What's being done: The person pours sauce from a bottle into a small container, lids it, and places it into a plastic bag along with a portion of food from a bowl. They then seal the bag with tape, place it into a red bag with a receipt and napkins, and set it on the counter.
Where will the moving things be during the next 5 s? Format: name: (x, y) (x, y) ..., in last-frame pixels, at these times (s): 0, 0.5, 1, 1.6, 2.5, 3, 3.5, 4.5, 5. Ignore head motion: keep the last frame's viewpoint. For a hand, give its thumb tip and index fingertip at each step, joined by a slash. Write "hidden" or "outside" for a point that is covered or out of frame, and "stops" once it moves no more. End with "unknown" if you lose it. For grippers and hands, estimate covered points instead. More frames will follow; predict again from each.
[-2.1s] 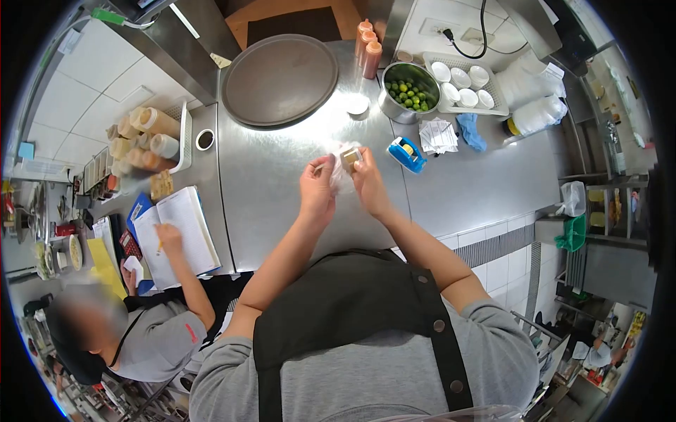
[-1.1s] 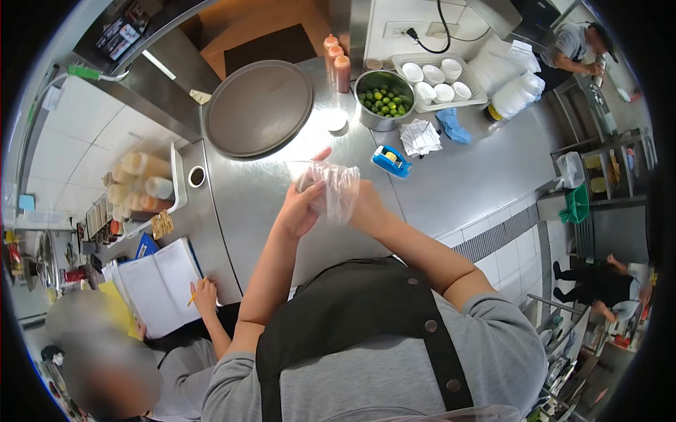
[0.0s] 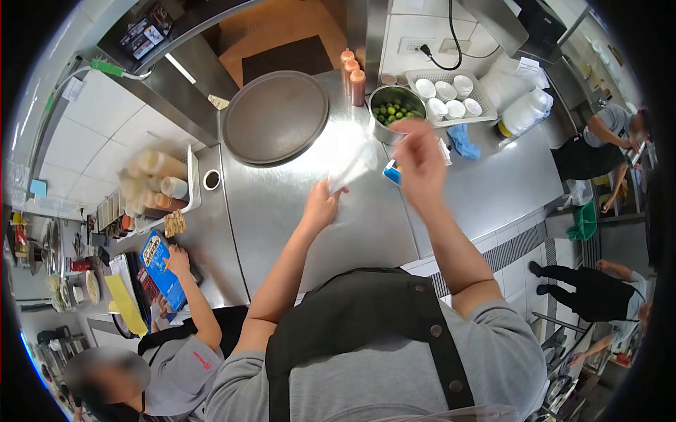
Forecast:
crumpled clear plastic bag: (353, 169) (345, 220) (370, 205) (382, 188) (434, 195) (437, 216) (437, 211) (461, 168) (461, 168)
left hand: (342, 188)/(342, 189) (339, 216)/(337, 215) (364, 206)/(363, 201) (378, 190)/(377, 183) (439, 198)/(436, 188) (434, 208)/(436, 207) (396, 193)/(398, 194) (457, 227)/(459, 221) (498, 221)/(498, 215)
right hand: (397, 149)/(396, 128) (372, 217)/(371, 211) (384, 184)/(375, 188) (390, 173)/(394, 175) (441, 200)/(444, 199) (446, 217)/(446, 209) (444, 215)/(443, 214) (468, 204)/(467, 206) (492, 240)/(504, 238)

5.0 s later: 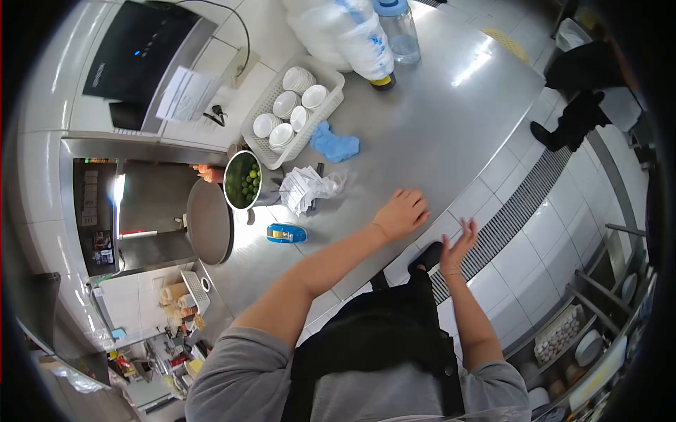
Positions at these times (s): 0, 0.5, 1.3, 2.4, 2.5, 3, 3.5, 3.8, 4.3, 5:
white plastic basket of lids: hidden hidden (497, 142) (507, 156) stops
left hand: (425, 216)/(420, 207) (426, 211)/(430, 180) (425, 207)/(433, 182) stops
right hand: (443, 233)/(463, 219) (470, 207)/(468, 199) (484, 154)/(498, 155) (499, 184)/(517, 183) (496, 182)/(510, 177) (484, 155)/(490, 148) (493, 146)/(496, 146) (493, 142)/(495, 143) (486, 142)/(493, 136) (495, 149)/(501, 145)

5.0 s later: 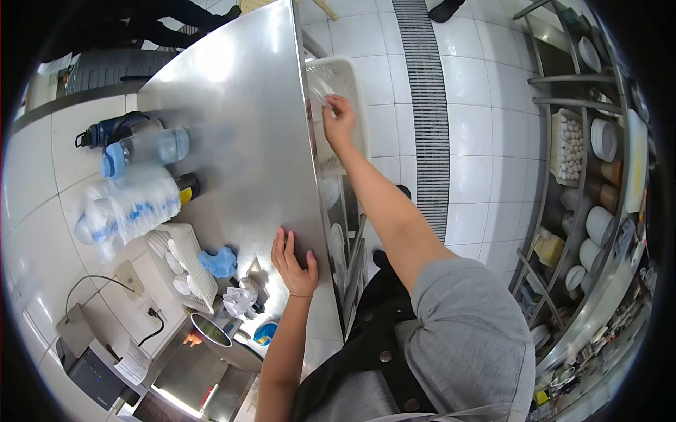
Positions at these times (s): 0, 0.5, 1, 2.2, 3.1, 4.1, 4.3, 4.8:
pair of clear round lids: (321, 90) (305, 102) (227, 201) stops
right hand: (325, 109)/(326, 99) (336, 146)/(338, 144) (317, 124)/(317, 114) (332, 87)/(332, 86) (320, 83)/(322, 85) (310, 81)/(317, 79) (313, 84)/(314, 86) (312, 108)/(314, 106)

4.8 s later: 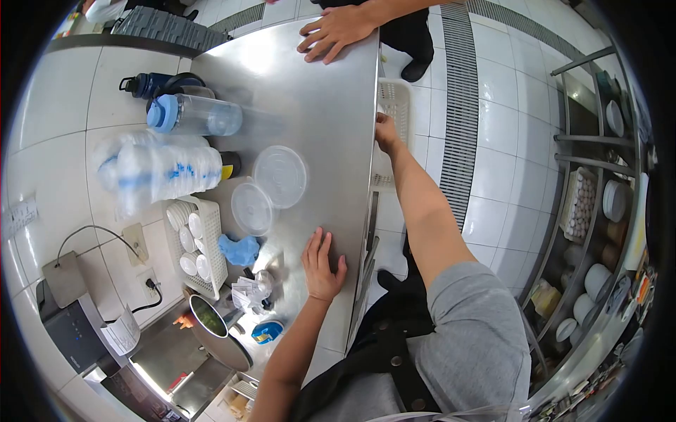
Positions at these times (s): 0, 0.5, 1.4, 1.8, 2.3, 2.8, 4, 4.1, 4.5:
clear round plastic lid: hidden (416, 157) (268, 376) (249, 396) (252, 397) (259, 399) (243, 399) stops
clear round plastic lid: hidden (417, 160) (266, 392) (247, 410) (249, 411) (256, 413) (240, 413) stops
left hand: (340, 257)/(328, 235) (340, 261)/(327, 238) (277, 405)/(239, 362) (274, 412)/(222, 407) (277, 412)/(225, 408) (266, 416)/(243, 408) (252, 414)/(246, 414) stops
right hand: (365, 122)/(366, 120) (429, 172)/(433, 171) (289, 407)/(287, 402) (245, 410)/(244, 405) (253, 413)/(251, 411) (257, 414)/(256, 413) (250, 418)/(244, 418) (249, 419)/(244, 419) outside

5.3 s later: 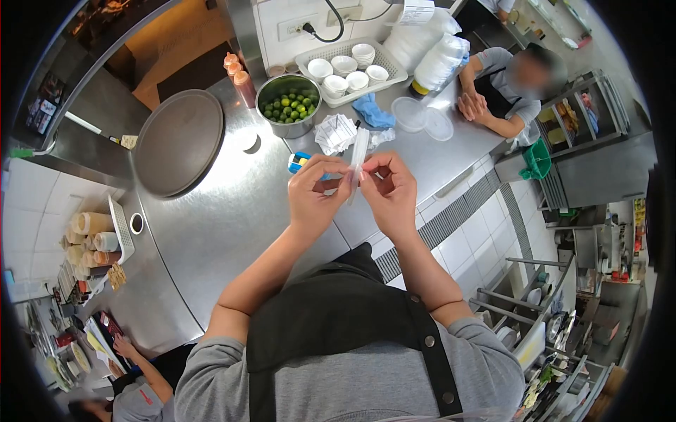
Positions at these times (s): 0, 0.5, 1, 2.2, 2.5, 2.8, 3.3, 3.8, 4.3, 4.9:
clear round plastic lid: (356, 161) (368, 144) (405, 108) stops
clear round plastic lid: (361, 162) (380, 146) (485, 190) hidden hidden hidden hidden hidden hidden hidden
white printed receipt: hidden hidden hidden outside outside outside (497, 127) (448, 165) (434, 146) (415, 96)
white printed receipt: hidden hidden hidden hidden outside outside (505, 99) (508, 84) hidden hidden
left hand: (349, 176)/(350, 167) (368, 170)/(369, 165) (395, 96)/(393, 97) (424, 145)/(424, 131) outside outside (494, 124)/(490, 124) (444, 165)/(441, 166) (428, 148)/(424, 149) (405, 100)/(408, 101)
right hand: (359, 175)/(364, 168) (377, 178)/(385, 180) (496, 196)/(492, 198) (450, 167)/(445, 168) (459, 169)/(451, 171) (468, 188)/(465, 191) (513, 131)/(499, 117) (514, 95)/(515, 90) (464, 123)/(463, 118) (419, 178)/(421, 178)

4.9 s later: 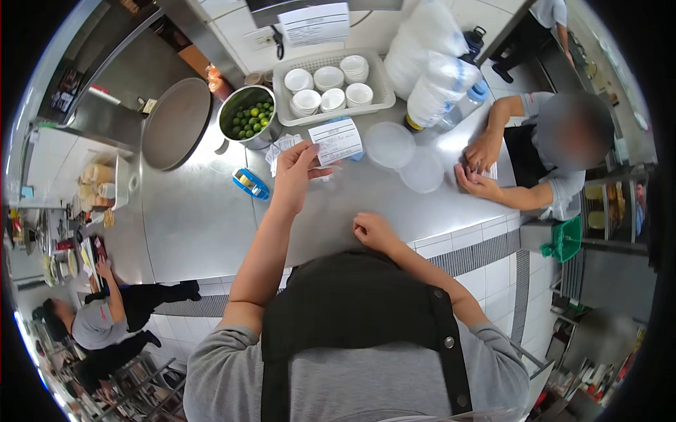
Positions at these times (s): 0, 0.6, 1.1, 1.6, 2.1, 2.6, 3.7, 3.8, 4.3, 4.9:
white printed receipt: (336, 140) (238, 151) (70, 180) (30, 155) (36, 153) (34, 145) hidden hidden hidden hidden
left hand: (315, 146)/(328, 144) (231, 164)/(237, 158) (70, 186)/(70, 185) (34, 160)/(33, 158) (36, 156)/(36, 156) (36, 146)/(37, 150) (159, 184)/(157, 177) (207, 212)/(207, 203) (344, 243)/(347, 246) (401, 235)/(418, 215)
right hand: (358, 229)/(359, 230) (352, 225)/(353, 225) (346, 206)/(346, 207) (360, 217)/(360, 220) (376, 252)/(376, 254) (372, 250)/(369, 254) (299, 244)/(301, 245) (301, 246)/(302, 246) (309, 267)/(311, 266) (418, 319)/(423, 319)

